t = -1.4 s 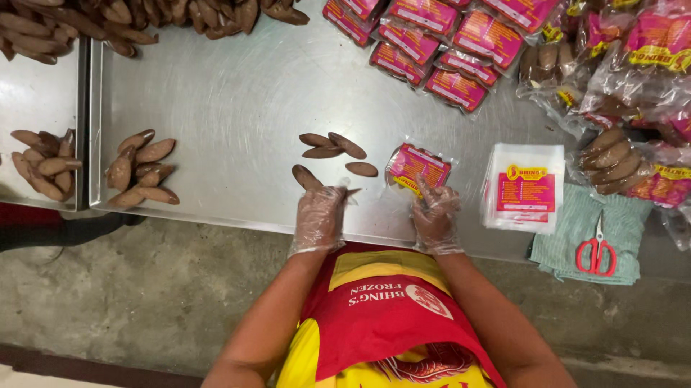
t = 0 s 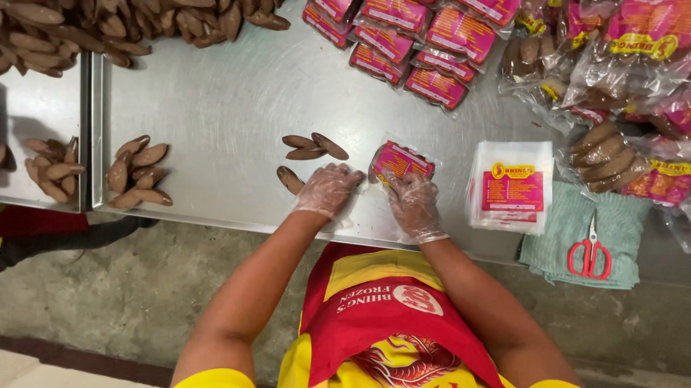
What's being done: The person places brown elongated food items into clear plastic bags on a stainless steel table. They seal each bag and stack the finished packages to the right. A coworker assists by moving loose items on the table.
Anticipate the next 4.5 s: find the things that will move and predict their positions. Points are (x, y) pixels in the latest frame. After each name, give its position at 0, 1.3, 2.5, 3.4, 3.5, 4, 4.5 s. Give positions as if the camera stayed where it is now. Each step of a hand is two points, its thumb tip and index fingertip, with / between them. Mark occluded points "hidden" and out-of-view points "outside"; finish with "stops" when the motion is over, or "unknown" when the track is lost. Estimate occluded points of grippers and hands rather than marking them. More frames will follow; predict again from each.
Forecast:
pink-labelled plastic bag: (402, 165) (403, 169) (416, 176) stops
brown sausage: (299, 141) (311, 154) hidden hidden hidden hidden hidden
brown sausage: (306, 154) (306, 154) (329, 169) hidden hidden hidden hidden
brown sausage: (329, 145) (329, 145) (329, 145) (329, 145) (329, 145) (335, 145) (377, 217)
left hand: (357, 183)/(362, 179) (321, 164)/(309, 150) (326, 176)/(325, 165) (392, 206)/(400, 202) (400, 194)/(405, 199) (320, 144)/(335, 139) (369, 226)/(374, 222)
right hand: (388, 195)/(386, 173) (405, 198)/(402, 170) (417, 216)/(420, 197) (409, 205)/(403, 188) (410, 205)/(405, 189) (410, 203)/(413, 187) (405, 206)/(402, 186)

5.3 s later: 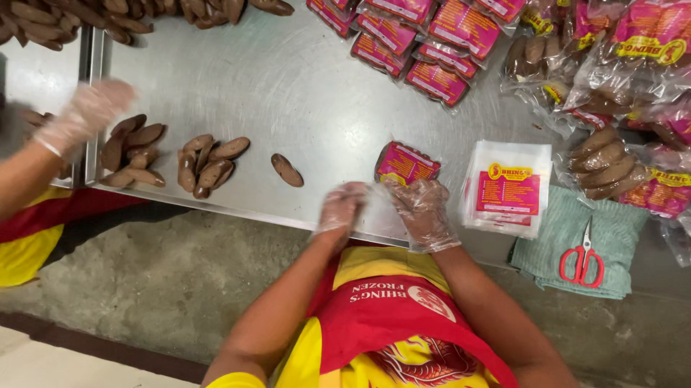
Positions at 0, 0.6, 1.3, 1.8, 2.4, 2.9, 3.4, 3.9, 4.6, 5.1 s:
pink-labelled plastic bag: (407, 166) (411, 168) (411, 171) (411, 172) (411, 181) (410, 183) (404, 185) (415, 183) (401, 165) (365, 183)
brown sausage: (286, 170) (322, 171) hidden hidden hidden hidden hidden hidden hidden hidden
left hand: (363, 202)/(364, 198) (314, 186)/(313, 181) (397, 200)/(407, 201) (382, 196)/(372, 192) (394, 208)/(419, 184) (385, 214)/(413, 185) (388, 190)/(398, 163) (410, 193)/(406, 180) (357, 204)/(349, 200) (320, 146)/(325, 129)
right hand: (397, 203)/(391, 182) (414, 205)/(425, 176) (406, 203)/(408, 195) (405, 205)/(417, 177) (427, 214)/(429, 198) (428, 221)/(429, 203) (433, 195)/(422, 180) (433, 178)/(420, 165) (440, 146)/(417, 128) (389, 154)/(366, 152)

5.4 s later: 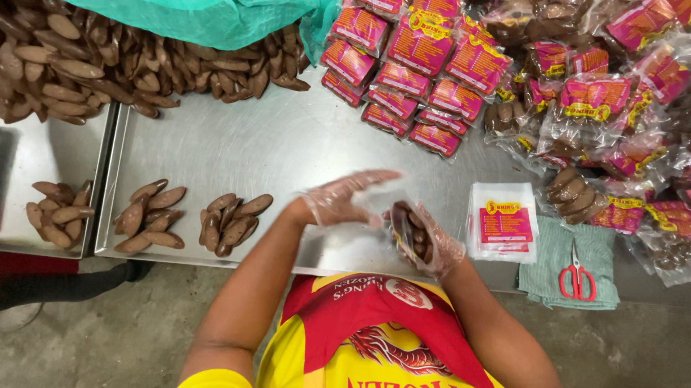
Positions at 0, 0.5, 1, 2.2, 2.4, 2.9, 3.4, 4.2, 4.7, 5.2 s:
pink-labelled plastic bag: (410, 232) (397, 213) (382, 215) (386, 217) (386, 210) (378, 211) (369, 201) (337, 100) (341, 95) (341, 95)
bunch of brown sausages: (232, 222) (232, 222) (232, 222) (232, 222) (232, 222) (232, 222) (232, 222) (237, 214) (239, 210) (322, 208)
left hand: (381, 222)/(400, 173) (384, 187)/(385, 201) (373, 201)/(374, 194) (374, 219)/(378, 203) (375, 221)/(375, 201) (369, 210)/(362, 191) (358, 194)/(351, 187) (306, 102)/(299, 90) (215, 200)/(193, 192) (335, 204)/(323, 183)
right hand: (421, 206)/(395, 215) (425, 203)/(405, 200) (391, 200)/(390, 196) (397, 204)/(395, 194) (391, 207)/(391, 190) (379, 220)/(383, 205) (376, 212)/(380, 198) (377, 219)/(372, 206) (377, 217)/(373, 208) (400, 216)/(399, 206)

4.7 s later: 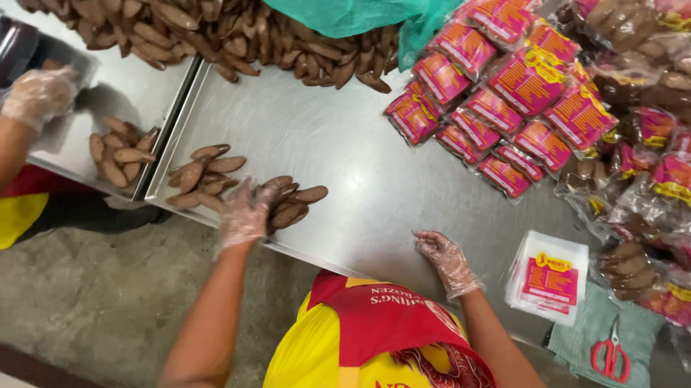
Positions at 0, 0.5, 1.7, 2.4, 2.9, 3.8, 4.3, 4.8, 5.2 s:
pink-labelled plastic bag: (550, 278) (550, 278) (563, 268) (506, 225) (472, 229) (427, 171) (439, 204) (470, 240) (468, 237)
bunch of brown sausages: (285, 203) (370, 223) (396, 234) stops
brown sausage: hidden (325, 226) (378, 238) (378, 238) (378, 238) (364, 237) (357, 237) (356, 226) (432, 277)
left hand: (271, 191)/(250, 177) (392, 227)/(385, 202) (573, 294)/(567, 275) (514, 225)/(513, 228) (504, 232)/(502, 200) (403, 200)/(411, 195) (361, 249)/(364, 230) (354, 233)/(349, 228) (437, 277)/(426, 288)
right hand: (422, 246)/(418, 235) (447, 251)/(446, 241) (582, 286)/(586, 284) (555, 256)/(535, 249) (479, 248)/(487, 250) (413, 208)/(421, 195) (444, 204)/(443, 199) (461, 262)/(460, 243) (453, 254)/(454, 240)

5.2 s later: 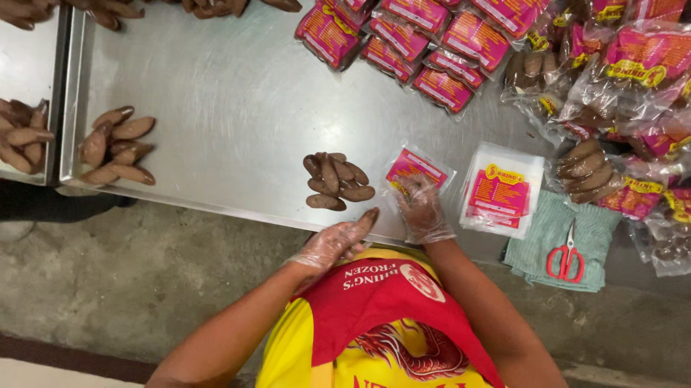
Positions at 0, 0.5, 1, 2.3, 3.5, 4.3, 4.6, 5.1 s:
brown sausage: (364, 223) (395, 202) (402, 166) hidden hidden hidden hidden hidden
brown sausage: hidden hidden hidden hidden hidden (290, 201) (293, 219) (387, 209)
brown sausage: hidden hidden hidden (347, 164) (373, 193) (352, 194) stops
left hand: (363, 224)/(364, 234) (393, 203)/(397, 208) (394, 185)/(402, 180) (325, 140)/(330, 145) (354, 179)/(346, 162) (282, 196)/(275, 182) (297, 225)/(290, 227) (383, 214)/(374, 211)
right hand: (397, 195)/(396, 179) (403, 197)/(395, 180) (404, 195)/(399, 177) (416, 186)/(414, 165) (359, 212)/(362, 203) (375, 214)/(387, 180) (396, 199)/(401, 175) (405, 194)/(404, 168)

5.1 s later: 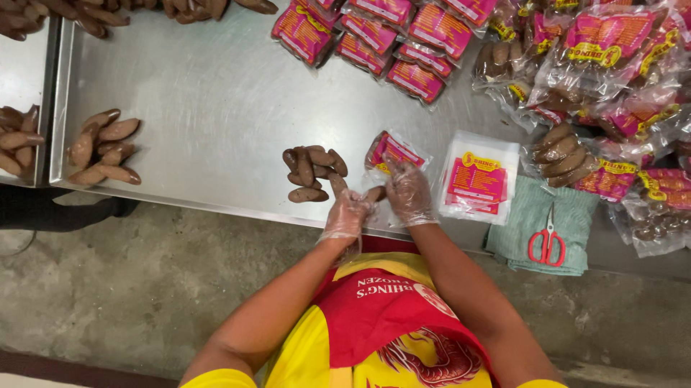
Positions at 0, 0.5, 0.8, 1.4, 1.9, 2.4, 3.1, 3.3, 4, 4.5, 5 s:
pink-labelled plastic bag: (394, 156) (398, 153) (397, 152) (392, 154) (392, 156) (395, 158) (401, 176) (394, 179) (386, 175) (397, 174) (379, 179)
brown sausage: (338, 184) (338, 184) (338, 184) (339, 186) (358, 204) (377, 190) hidden hidden hidden hidden hidden
brown sausage: hidden hidden hidden hidden (304, 165) (304, 165) (304, 165) (298, 164) (369, 215) (365, 216) hidden
left hand: (369, 201)/(361, 200) (370, 202)/(362, 196) (373, 185)/(370, 183) (355, 196)/(335, 180) (352, 203)/(355, 205) (371, 193)/(363, 203) (367, 205)/(370, 203) (318, 164)/(309, 161) (376, 224)/(370, 200) (378, 215)/(375, 213) (375, 209)/(379, 200)
right hand: (389, 180)/(387, 155) (394, 181)/(385, 155) (387, 183)/(380, 168) (394, 183)/(388, 156) (395, 181)/(392, 152) (399, 194)/(401, 157) (402, 218)/(393, 183) (413, 199)/(403, 188) (407, 189)/(400, 186) (365, 192)/(354, 180) (370, 174)/(359, 167)

